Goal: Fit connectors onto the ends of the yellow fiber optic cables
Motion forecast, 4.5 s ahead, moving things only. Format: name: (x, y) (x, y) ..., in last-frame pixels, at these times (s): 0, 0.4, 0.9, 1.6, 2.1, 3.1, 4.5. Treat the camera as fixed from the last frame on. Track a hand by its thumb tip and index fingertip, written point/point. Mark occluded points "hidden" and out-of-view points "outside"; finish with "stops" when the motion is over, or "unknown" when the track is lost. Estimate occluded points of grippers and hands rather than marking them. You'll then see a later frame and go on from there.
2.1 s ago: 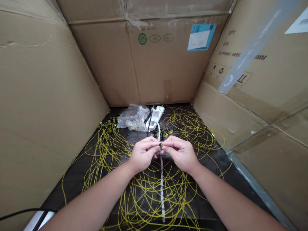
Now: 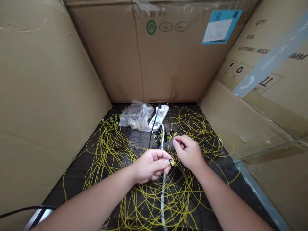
yellow fiber optic cable: (166, 164) (167, 163) (163, 154) (163, 155) (161, 152) (159, 148) (160, 149)
small yellow and black connector: (172, 163) (172, 162) (168, 153) (168, 153) (166, 150) (163, 145) (163, 148)
left hand: (172, 162)/(172, 162) (169, 161)/(172, 161) (165, 152)/(167, 152) (166, 153)/(165, 155) (163, 150)/(164, 152) (160, 146)/(162, 146) (161, 144)/(160, 150)
right hand: (174, 141)/(172, 140) (174, 141)/(170, 139) (170, 140)/(166, 139) (167, 142)/(165, 141) (187, 129)/(184, 128) (182, 133)/(179, 131) (167, 152)/(161, 148)

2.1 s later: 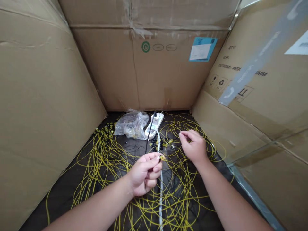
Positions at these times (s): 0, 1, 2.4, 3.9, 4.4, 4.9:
yellow fiber optic cable: (158, 159) (156, 155) (157, 156) (158, 161) (146, 190) (145, 181)
small yellow and black connector: (162, 157) (159, 152) (160, 155) (161, 158) (150, 192) (149, 180)
left hand: (160, 157)/(161, 159) (156, 153)/(158, 153) (158, 151)/(157, 157) (159, 157)/(161, 159) (144, 190)/(153, 190) (144, 180)/(152, 177)
right hand: (181, 135)/(179, 134) (177, 139)/(175, 138) (163, 159)/(157, 154) (181, 142)/(180, 140) (131, 143)/(131, 148) (125, 144)/(125, 146)

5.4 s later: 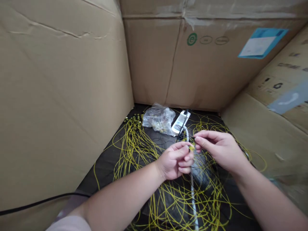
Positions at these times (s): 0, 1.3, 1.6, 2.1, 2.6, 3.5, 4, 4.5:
yellow fiber optic cable: (188, 149) (191, 149) (192, 150) (193, 150) (196, 152) (197, 155) stops
small yellow and black connector: (192, 148) (195, 148) (196, 149) (196, 150) (199, 151) (201, 155) stops
left hand: (189, 148)/(191, 146) (192, 149)/(195, 148) (193, 151)/(196, 150) (194, 150)/(195, 154) (196, 152)/(199, 153) (196, 157)/(203, 156) (198, 159)/(205, 159) (199, 158)/(204, 161)
right hand: (195, 140)/(193, 139) (200, 150)/(197, 147) (201, 152)/(198, 150) (202, 153)/(198, 150) (205, 154)/(202, 152) (207, 157)/(204, 146) (207, 160)/(202, 150) (206, 159)/(203, 151)

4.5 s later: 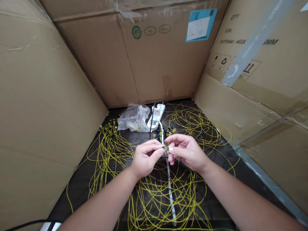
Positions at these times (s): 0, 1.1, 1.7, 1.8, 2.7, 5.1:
yellow fiber optic cable: (163, 150) (161, 144) (183, 158) (165, 145) (99, 145) hidden
small yellow and black connector: (166, 148) (164, 143) (190, 156) (171, 136) (104, 127) hidden
left hand: (164, 150)/(169, 151) (161, 145)/(164, 144) (187, 159)/(190, 154) (168, 138)/(171, 135) (106, 126)/(105, 126) unknown
right hand: (169, 149)/(167, 142) (170, 142)/(166, 139) (161, 185)/(150, 159) (160, 185)/(148, 162) (176, 209)/(163, 194) (205, 115)/(196, 119)

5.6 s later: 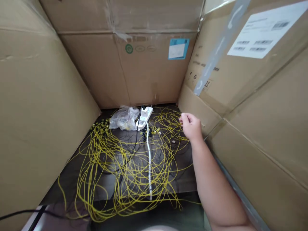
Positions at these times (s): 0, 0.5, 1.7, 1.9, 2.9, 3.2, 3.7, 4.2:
yellow fiber optic cable: hidden hidden hidden hidden (165, 114) (164, 108) (171, 88) (152, 96)
right hand: (183, 114)/(179, 116) (181, 120)/(181, 126) (180, 117)/(179, 122) (179, 118)/(179, 122) (160, 107)/(162, 108) (162, 100)/(164, 101) (180, 48)/(179, 51) (156, 72)/(157, 77)

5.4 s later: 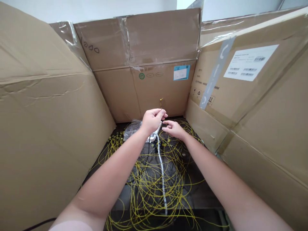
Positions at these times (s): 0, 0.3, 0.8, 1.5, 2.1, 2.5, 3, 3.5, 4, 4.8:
yellow fiber optic cable: (163, 117) (165, 120) (159, 108) (131, 102) (125, 110) (128, 125) (177, 128) stops
left hand: (166, 111)/(168, 115) (163, 105)/(166, 109) (140, 81)/(146, 88) (80, 79)/(89, 82) (71, 89)/(73, 86) (115, 97)/(117, 97) (178, 130)/(177, 129) (177, 129)/(177, 131) (177, 129)/(177, 131) (180, 128)/(176, 132)
right hand: (162, 128)/(162, 123) (167, 128)/(166, 129) (172, 129)/(173, 132) (177, 126)/(177, 126) (176, 129)/(176, 132) (179, 128)/(178, 128) (179, 129)/(177, 128) (181, 128)/(178, 128) (180, 128)/(178, 129) (180, 129)/(183, 131)

